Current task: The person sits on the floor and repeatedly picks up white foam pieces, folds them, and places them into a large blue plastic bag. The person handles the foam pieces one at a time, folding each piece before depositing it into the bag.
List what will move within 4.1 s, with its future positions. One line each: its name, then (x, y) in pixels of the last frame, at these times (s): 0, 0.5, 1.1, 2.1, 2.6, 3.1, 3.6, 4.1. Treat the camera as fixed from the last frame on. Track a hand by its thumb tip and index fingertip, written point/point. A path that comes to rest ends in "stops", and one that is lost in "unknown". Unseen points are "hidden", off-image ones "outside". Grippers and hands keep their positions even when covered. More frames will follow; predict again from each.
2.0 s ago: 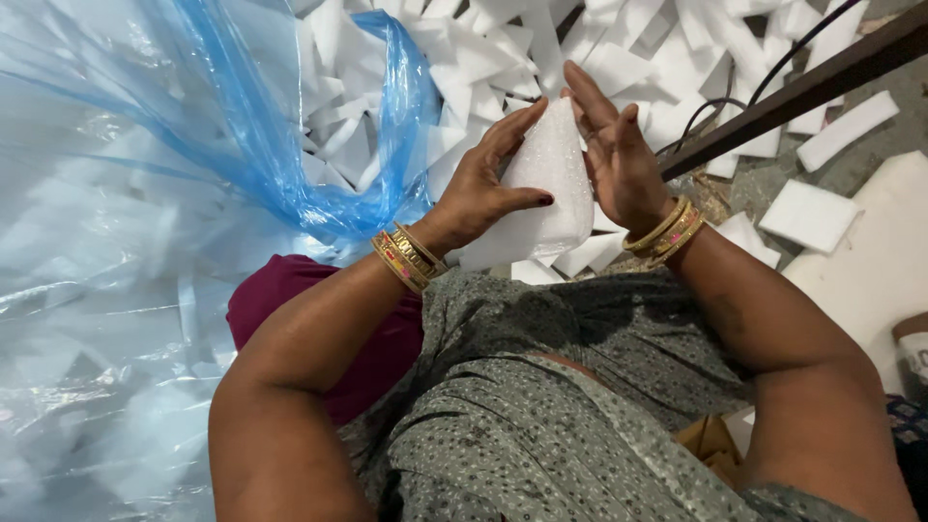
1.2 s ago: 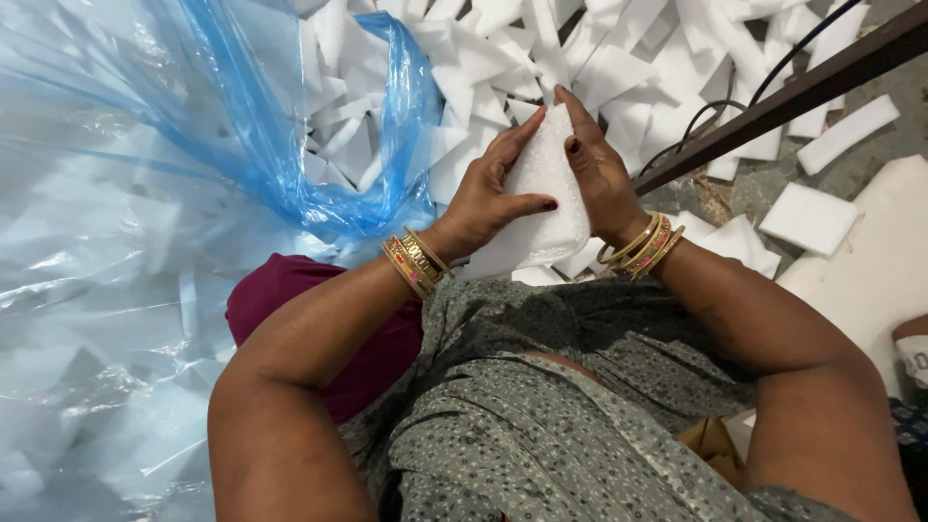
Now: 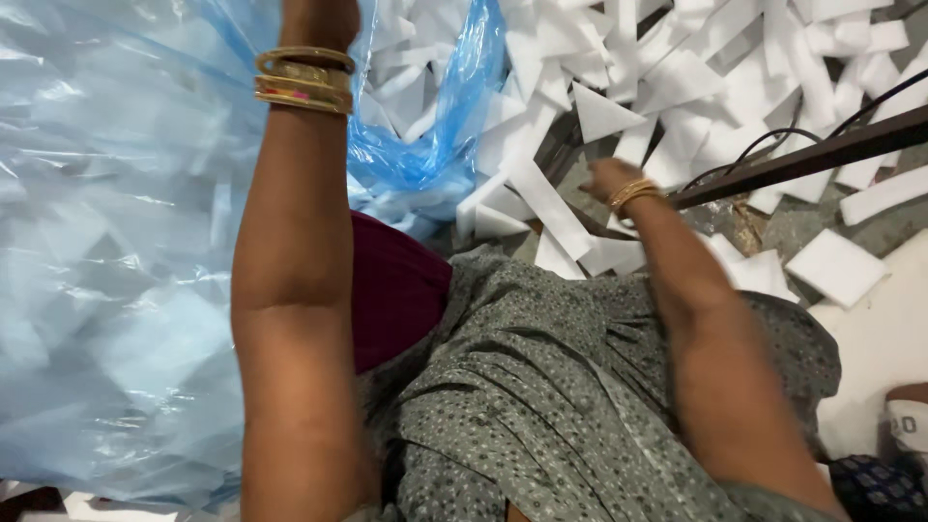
long white foam strip: (548, 209) (549, 165) (433, 118) (416, 101) outside outside (540, 183) hidden
white foam triangle: (500, 196) (500, 196) (500, 196) (570, 150) (604, 163) (587, 185) (610, 185) (668, 189)
left hand: (442, 6)/outside (500, 123)/(479, 74) outside/(468, 17) (487, 2)/outside outside outside (546, 38)/(557, 69) (600, 109)/(616, 163)
right hand: (577, 191)/(590, 169) (551, 171)/(556, 167) (496, 186)/(492, 167) (633, 152)/(628, 124) (660, 169)/(659, 148) (641, 188)/(638, 165) (671, 181)/(687, 141) (680, 191)/(716, 137)

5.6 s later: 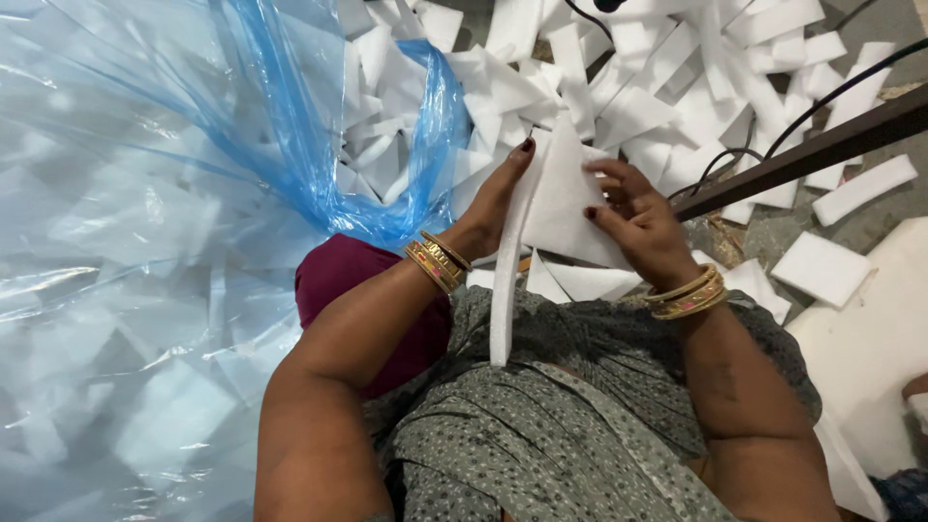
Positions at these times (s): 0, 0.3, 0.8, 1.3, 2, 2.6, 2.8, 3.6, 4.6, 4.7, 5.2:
long white foam strip: (510, 246) (514, 242) (515, 239) (519, 237) (575, 115) (560, 199) (534, 225) (505, 239) (423, 181) (395, 170) (390, 175)
white foam triangle: (566, 203) (563, 209) (562, 208) (565, 207) (618, 119) (604, 163) (577, 180) (547, 207) (482, 194) (455, 185) (454, 182)
left hand: (526, 145)/(554, 147) (519, 142)/(533, 117) (512, 136)/(529, 127) (514, 135)/(531, 126) (550, 12)/(581, 22) (537, 85)/(552, 84) (513, 112)/(526, 101) (501, 144)/(521, 110) (406, 123)/(388, 103) (375, 108)/(345, 82) (362, 104)/(317, 60)
right hand: (592, 217)/(587, 177) (581, 215)/(576, 162) (579, 210)/(572, 161) (581, 207)/(571, 159) (612, 80)/(602, 44) (623, 158)/(607, 112) (596, 176)/(579, 125) (555, 208)/(541, 147) (489, 234)/(485, 238) (500, 202)/(502, 201) (537, 261)/(537, 242)

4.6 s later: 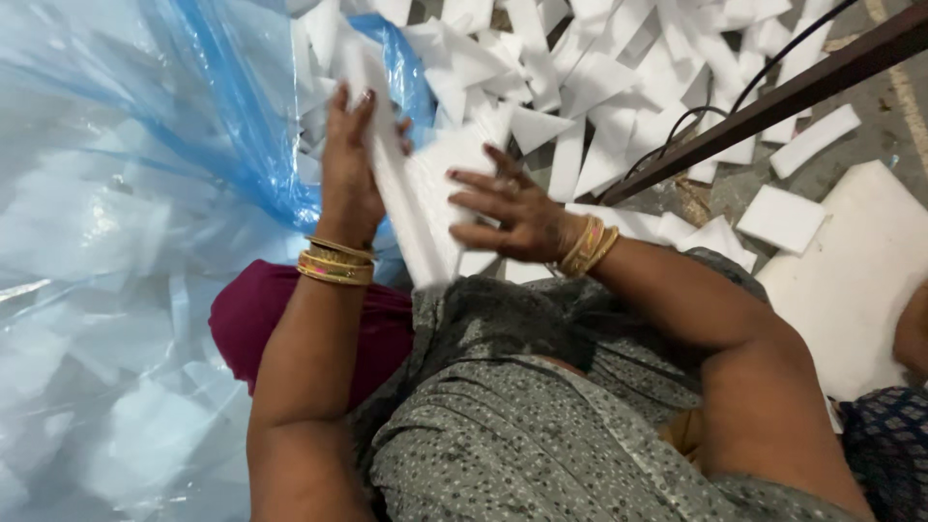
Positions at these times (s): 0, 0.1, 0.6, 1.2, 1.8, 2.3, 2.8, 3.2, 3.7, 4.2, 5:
long white foam strip: (389, 162) (357, 152) (351, 157) (373, 146) (371, 123) (384, 145) (417, 161) (432, 183) (437, 186) (449, 189) (522, 121)
white foam triangle: (452, 174) (423, 165) (420, 162) (439, 168) (438, 160) (437, 176) (450, 198) (487, 222) (469, 233) (488, 227) (567, 167)
white foam triangle: (525, 270) (525, 270) (525, 270) (525, 270) (478, 251) (452, 123) (466, 88) (388, 124) (309, 148) (365, 139) (550, 45)
left hand: (366, 100)/(346, 78) (330, 85)/(296, 56) (312, 80)/(259, 32) (354, 77)/(319, 33) (350, 60)/(331, 23) (374, 74)/(348, 38) (425, 104)/(397, 62) (421, 109)/(420, 84) (443, 116)/(431, 73) (442, 117)/(438, 78) (502, 41)/(511, 15)
right hand: (461, 216)/(457, 220) (472, 181)/(474, 181) (515, 239)/(515, 220) (500, 258)/(510, 226) (505, 251)/(501, 247) (535, 128)/(542, 103) (574, 87)/(581, 59) (521, 163)/(511, 138) (502, 170)/(490, 118) (514, 145)/(498, 97) (584, 73)/(565, 32)

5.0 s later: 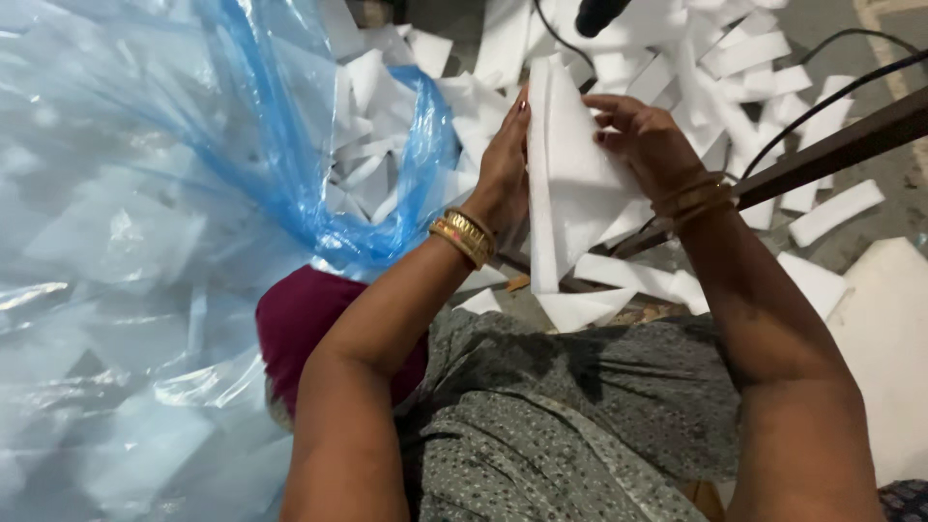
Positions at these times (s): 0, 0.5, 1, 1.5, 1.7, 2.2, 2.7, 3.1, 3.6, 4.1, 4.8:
long white foam strip: (541, 177) (565, 130) (538, 225) (525, 250) (525, 254) (506, 254) (513, 286) (560, 219) (560, 220) (569, 250) (571, 173)
white foam triangle: (583, 220) (614, 173) (583, 272) (565, 288) (566, 289) (543, 295) (490, 273) (511, 217) (517, 232) (540, 246) (544, 158)
white foam triangle: (583, 142) (614, 98) (580, 186) (565, 209) (562, 213) (559, 219) (491, 201) (558, 153) (550, 169) hidden hidden
left hand: (526, 107)/(534, 82) (508, 46)/(558, 22) (522, 146)/(529, 109) (511, 179)/(512, 137) (514, 181)/(516, 140) (509, 183)/(506, 141) (513, 193)/(572, 197) (450, 183)/(478, 188) (505, 223)/(483, 162) (534, 232)/(525, 162) (531, 136)/(527, 72)
right hand: (601, 137)/(584, 101) (638, 82)/(622, 47) (610, 176)/(594, 132) (582, 202)/(569, 155) (581, 204)/(570, 158) (589, 193)/(571, 154) (589, 205)/(557, 149) (633, 157)/(623, 122) (594, 157)/(595, 136) (568, 161)/(551, 156) (576, 76)/(557, 76)

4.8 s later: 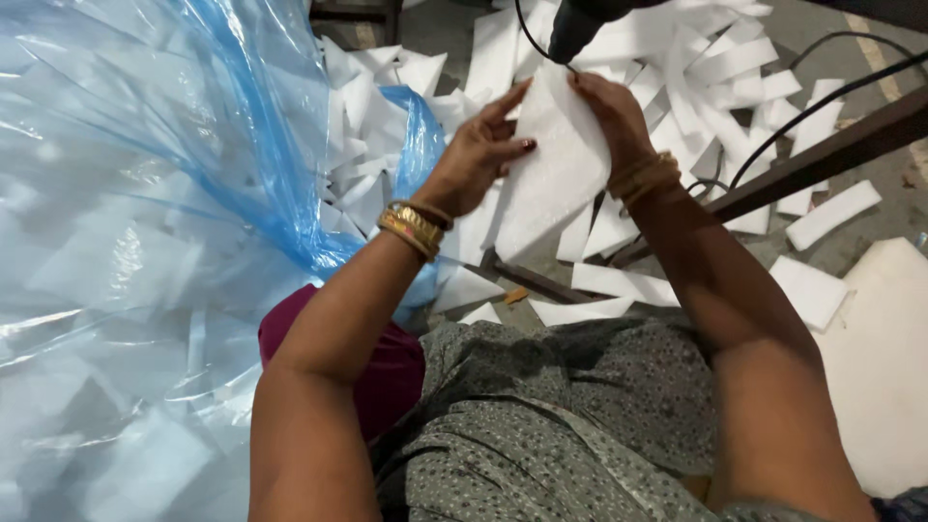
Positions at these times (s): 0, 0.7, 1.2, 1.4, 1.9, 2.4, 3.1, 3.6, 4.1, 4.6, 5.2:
long white foam strip: (571, 181) (574, 220) (556, 260) (551, 264) (537, 270) (505, 200) (532, 207) (551, 226) (565, 152) (569, 126) (562, 235)
white foam triangle: (544, 167) (548, 214) (531, 259) (528, 268) (510, 275) (489, 207) (535, 176) (558, 194) (579, 118) (584, 94) hidden
white foam triangle: hidden hidden hidden hidden hidden hidden (500, 218) (527, 228) (539, 145) (541, 125) (541, 234)
left hand: (530, 145)/(525, 82) (544, 189)/(537, 127) (533, 233)/(525, 171) (533, 241)/(527, 178) (522, 249)/(526, 184) (447, 174)/(439, 129) (507, 225)/(480, 141) (536, 240)/(519, 149) (541, 143)/(536, 59) (547, 120)/(532, 27) (555, 246)/(547, 152)
right hand: (573, 85)/(554, 85) (575, 129)/(551, 109) (552, 173)/(530, 148) (559, 168)/(527, 147) (562, 148)/(519, 126) (519, 230)/(519, 171) (556, 178)/(543, 133) (561, 174)/(546, 149) (611, 73)/(563, 67) (639, 33)/(572, 22) (619, 216)/(574, 132)

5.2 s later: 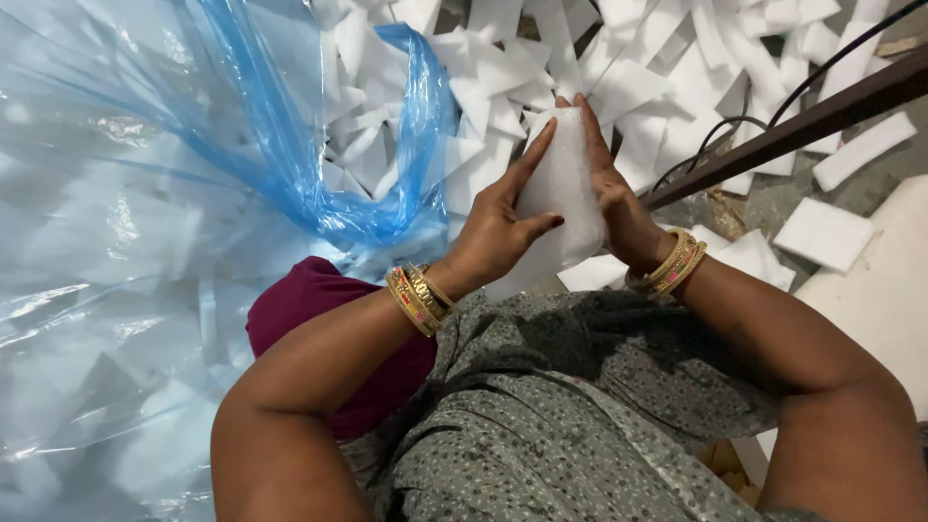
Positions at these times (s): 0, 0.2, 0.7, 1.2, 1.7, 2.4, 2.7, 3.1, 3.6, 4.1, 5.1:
long white foam strip: (571, 210) (567, 213) (567, 232) (558, 217) (558, 231) hidden hidden hidden hidden hidden hidden
white foam triangle: (548, 210) (544, 213) (547, 233) (536, 217) (537, 231) hidden hidden hidden hidden hidden hidden
rectangular white foam strip: hidden hidden hidden hidden hidden (472, 178) (472, 178) (472, 178) (472, 178) (512, 170) (448, 142)
left hand: (563, 222)/(554, 121) (559, 232)/(551, 131) (563, 247)/(562, 146) (541, 230)/(536, 126) (547, 240)/(551, 144) (245, 92)/(246, 66) (318, 43)/(322, 38) (458, 149)/(456, 94) (447, 156)/(435, 97) (439, 157)/(429, 116) (470, 42)/(431, 19)
right hand: (633, 189)/(582, 98) (624, 198)/(577, 100) (634, 175)/(577, 88) (616, 153)/(565, 101) (597, 138)/(560, 103) (567, 169)/(562, 162) (555, 215)/(557, 193) (580, 184)/(586, 165) (498, 167)/(519, 156) (515, 189)/(520, 182) (530, 184)/(525, 173)

